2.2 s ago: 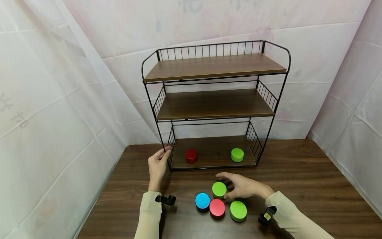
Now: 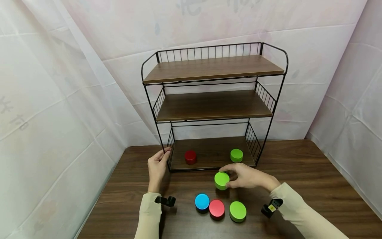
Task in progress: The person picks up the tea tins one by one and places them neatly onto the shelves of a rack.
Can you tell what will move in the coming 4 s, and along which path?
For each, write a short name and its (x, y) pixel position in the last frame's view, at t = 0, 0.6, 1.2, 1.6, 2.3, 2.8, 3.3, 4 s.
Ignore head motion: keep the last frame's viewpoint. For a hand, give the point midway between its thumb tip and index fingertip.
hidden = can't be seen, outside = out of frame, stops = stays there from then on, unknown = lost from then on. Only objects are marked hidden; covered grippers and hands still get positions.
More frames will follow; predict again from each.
green round tea tin: (222, 181) (221, 167) (222, 154) (226, 143) (234, 120) (237, 110) (242, 103) (245, 103)
right hand: (218, 179) (217, 166) (219, 152) (222, 141) (233, 117) (235, 107) (239, 101) (241, 99)

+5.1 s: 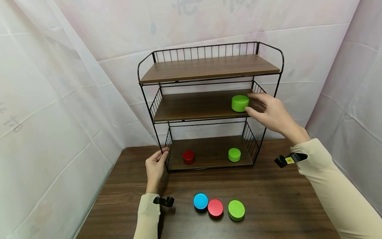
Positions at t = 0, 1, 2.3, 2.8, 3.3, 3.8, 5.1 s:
right hand: (243, 101) (248, 116) (246, 154) (238, 168) (224, 183) (215, 191) (206, 201)

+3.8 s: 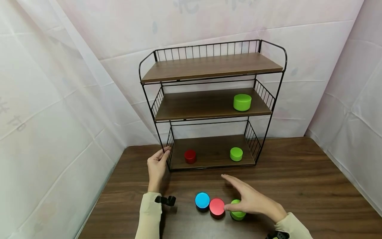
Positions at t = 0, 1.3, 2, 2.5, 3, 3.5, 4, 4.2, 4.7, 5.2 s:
blue round tea tin: (202, 202) (202, 202) (202, 202) (202, 202) (203, 201) (201, 198) (198, 186) (197, 179) (196, 165) (196, 153)
right hand: (217, 191) (208, 201) (196, 198) (193, 198) (194, 201) (192, 199) (188, 186) (188, 179) (187, 165) (188, 152)

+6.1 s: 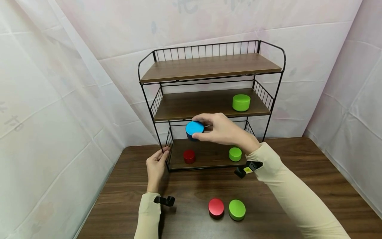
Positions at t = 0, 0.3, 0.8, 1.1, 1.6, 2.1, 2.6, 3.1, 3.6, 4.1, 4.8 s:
blue round tea tin: (195, 131) (191, 124) (186, 117) (185, 111) (185, 108) (183, 107) stops
right hand: (187, 129) (185, 121) (179, 112) (179, 106) (178, 103) (179, 105) (182, 106) (188, 114) (195, 140) (210, 167) (224, 199)

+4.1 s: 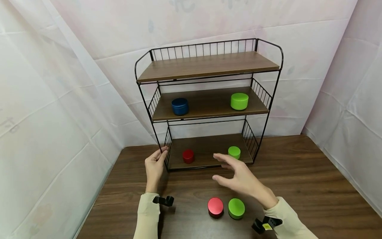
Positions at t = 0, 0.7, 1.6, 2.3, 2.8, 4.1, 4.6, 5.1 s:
red round tea tin: (215, 208) (215, 208) (215, 208) (215, 208) (216, 208) (230, 165) (231, 147) (232, 136)
right hand: (209, 167) (223, 198) (214, 200) (210, 203) (209, 209) (224, 164) (224, 146) (227, 133)

